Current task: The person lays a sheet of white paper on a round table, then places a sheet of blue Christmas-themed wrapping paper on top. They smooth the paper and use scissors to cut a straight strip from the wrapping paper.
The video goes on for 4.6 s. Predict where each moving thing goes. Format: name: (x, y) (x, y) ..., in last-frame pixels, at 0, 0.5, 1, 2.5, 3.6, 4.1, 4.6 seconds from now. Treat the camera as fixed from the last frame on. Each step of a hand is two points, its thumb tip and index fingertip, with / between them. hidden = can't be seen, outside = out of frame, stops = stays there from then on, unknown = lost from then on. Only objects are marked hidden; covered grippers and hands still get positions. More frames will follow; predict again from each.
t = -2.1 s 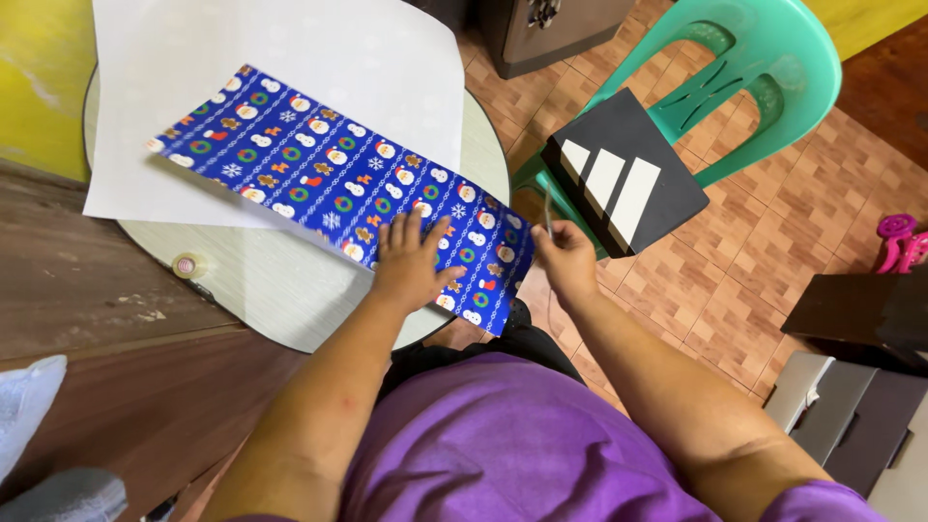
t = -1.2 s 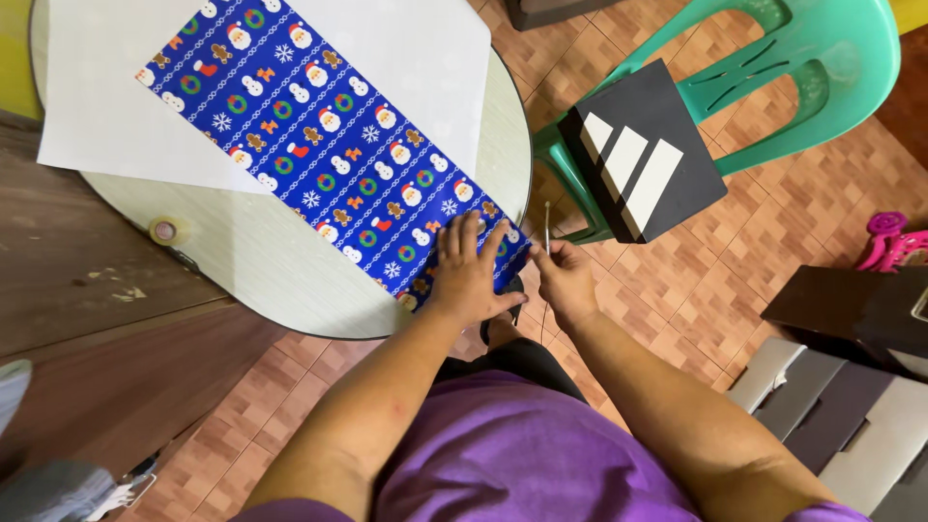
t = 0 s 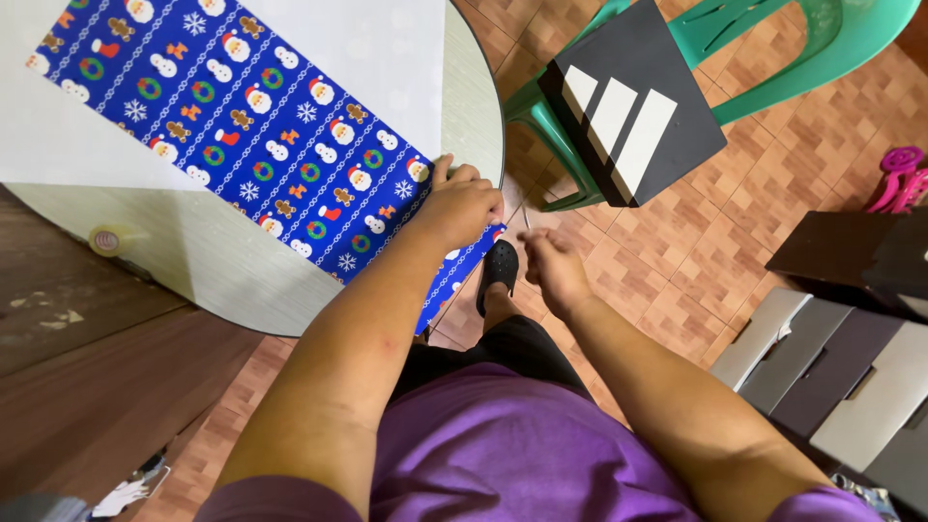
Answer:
blue Christmas wrapping paper: (268, 145) (259, 152) (278, 148) (283, 148) (81, 56) hidden outside
metal scissors: (526, 225) (527, 239) (509, 258) (508, 252) outside hidden (576, 242)
left hand: (497, 219)/(494, 218) (481, 278)/(474, 230) (484, 283)/(473, 239) (464, 292)/(458, 246) outside unknown
right hand: (525, 234)/(526, 240) (516, 261)/(514, 261) (488, 294)/(492, 277) (467, 278)/(486, 273) outside unknown

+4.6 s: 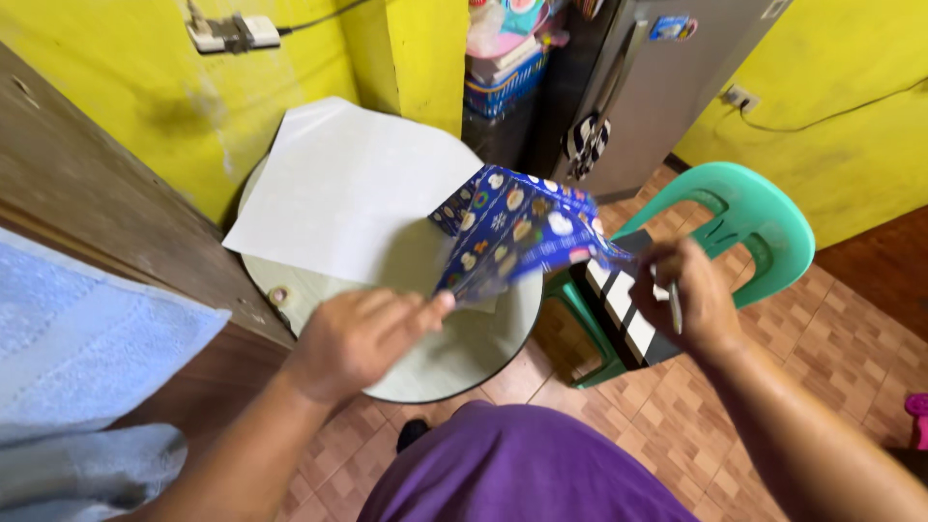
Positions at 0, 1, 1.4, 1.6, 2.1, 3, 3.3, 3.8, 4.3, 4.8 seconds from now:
blue Christmas wrapping paper: (515, 229) (461, 118) (455, 160) (448, 229) (456, 288) (478, 332) (486, 340) (475, 363) (476, 372) (478, 372)
metal scissors: (674, 302) (678, 254) (680, 235) (580, 330) (541, 412) (588, 452) (566, 492) (522, 521) stops
left hand: (430, 319)/(453, 288) (340, 27)/(331, 24) (342, 261)/(338, 242) (362, 359)/(363, 344) (384, 429)/(385, 419) (442, 461)/(451, 451) (461, 463)/(473, 461) (489, 467)/(496, 466) stops
right hand: (637, 274)/(661, 271) outside (635, 192)/(649, 199) (576, 301)/(578, 299) (550, 402)/(548, 392) (577, 460)/(587, 454) (563, 512)/(554, 507) outside outside outside

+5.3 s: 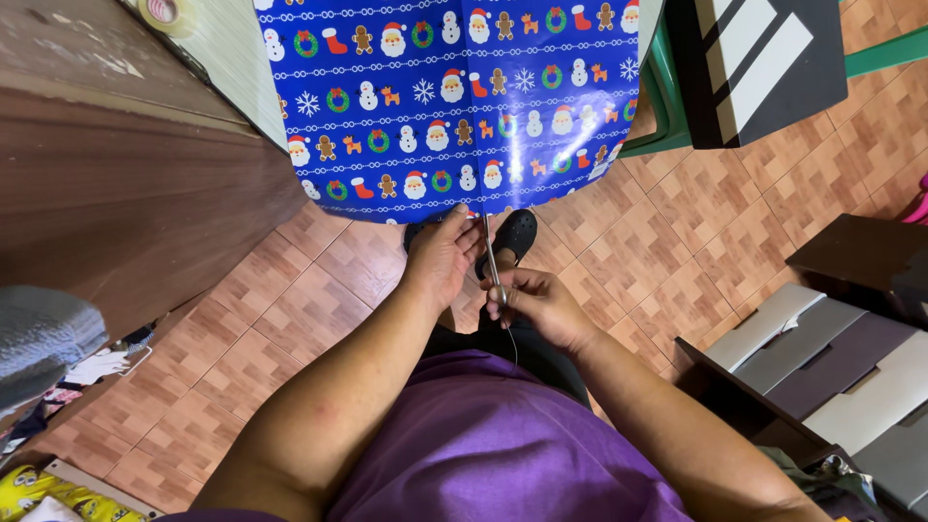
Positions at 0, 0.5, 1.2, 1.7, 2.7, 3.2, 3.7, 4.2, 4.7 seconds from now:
metal scissors: (493, 265) (492, 262) (491, 260) (490, 254) (487, 242) (487, 236) (487, 231) stops
right hand: (497, 289)/(483, 286) (496, 287)/(483, 284) (494, 284)/(482, 281) (493, 277)/(481, 276) (488, 265)/(477, 263) (488, 259)/(476, 259) (488, 254)/(477, 252) stops

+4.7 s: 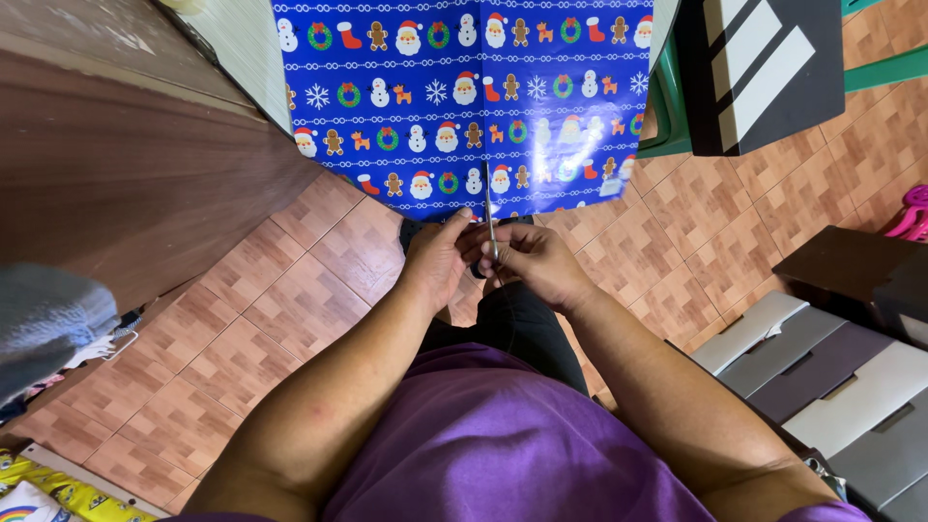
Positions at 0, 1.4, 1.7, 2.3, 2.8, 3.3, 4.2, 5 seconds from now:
blue Christmas wrapping paper: (467, 88) (471, 92) (472, 93) (474, 89) (479, 82) (494, 49) stops
metal scissors: (490, 220) (491, 207) (492, 203) (492, 197) (495, 196) (498, 188) (498, 177) (499, 170)
right hand: (491, 244)/(479, 242) (489, 229)/(483, 237) (492, 225)/(485, 235) (490, 218)/(484, 226) (492, 214)/(485, 221) (496, 208)/(490, 218) (495, 199)/(486, 205) (494, 190)/(487, 199)

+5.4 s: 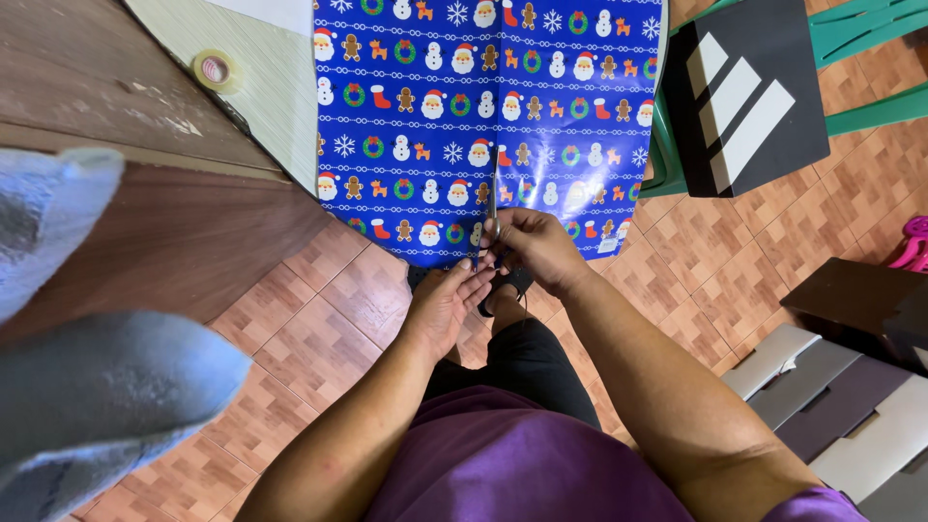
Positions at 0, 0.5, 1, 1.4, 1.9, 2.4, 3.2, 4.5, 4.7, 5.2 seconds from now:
blue Christmas wrapping paper: (486, 110) (486, 112) (484, 113) (480, 122) (479, 113) (488, 110) (483, 107) (483, 126) stops
metal scissors: (496, 204) (495, 208) (503, 249) (521, 304) (556, 285) (514, 230) (509, 211) (510, 214) stops
left hand: (466, 260)/(482, 256) (471, 275)/(473, 316) (447, 272)/(445, 164) (429, 245)/(463, 190) (437, 248)/(439, 213) (440, 236)/(442, 212) (441, 248)/(442, 218) (450, 169)/(429, 96) (447, 166)/(422, 94) (446, 171)/(418, 98)
right hand: (491, 221)/(486, 232) (494, 224)/(486, 233) (509, 265)/(499, 266) (533, 333)/(517, 325) (565, 316)/(550, 305) (533, 244)/(508, 252) (518, 224)/(504, 231) (517, 232)/(506, 235) (520, 238)/(509, 241) (518, 240)/(508, 244)

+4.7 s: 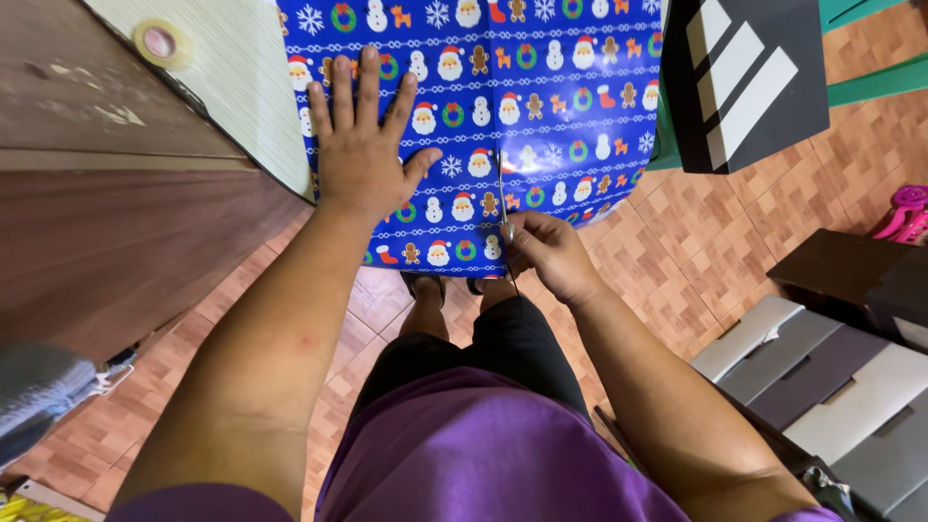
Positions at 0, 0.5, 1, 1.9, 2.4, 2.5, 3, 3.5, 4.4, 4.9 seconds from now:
metal scissors: (503, 207) (500, 210) (498, 208) (495, 202) (496, 198) (496, 197) (495, 190) (493, 185) (491, 168) (489, 161)
right hand: (511, 227)/(499, 230) (508, 230)/(498, 234) (506, 226)/(495, 228) (503, 223)/(493, 225) (502, 222)/(494, 223) (503, 220)/(494, 220) (500, 213)/(491, 213) (498, 208)/(491, 209) (496, 191)/(487, 193) (494, 185)/(487, 187)

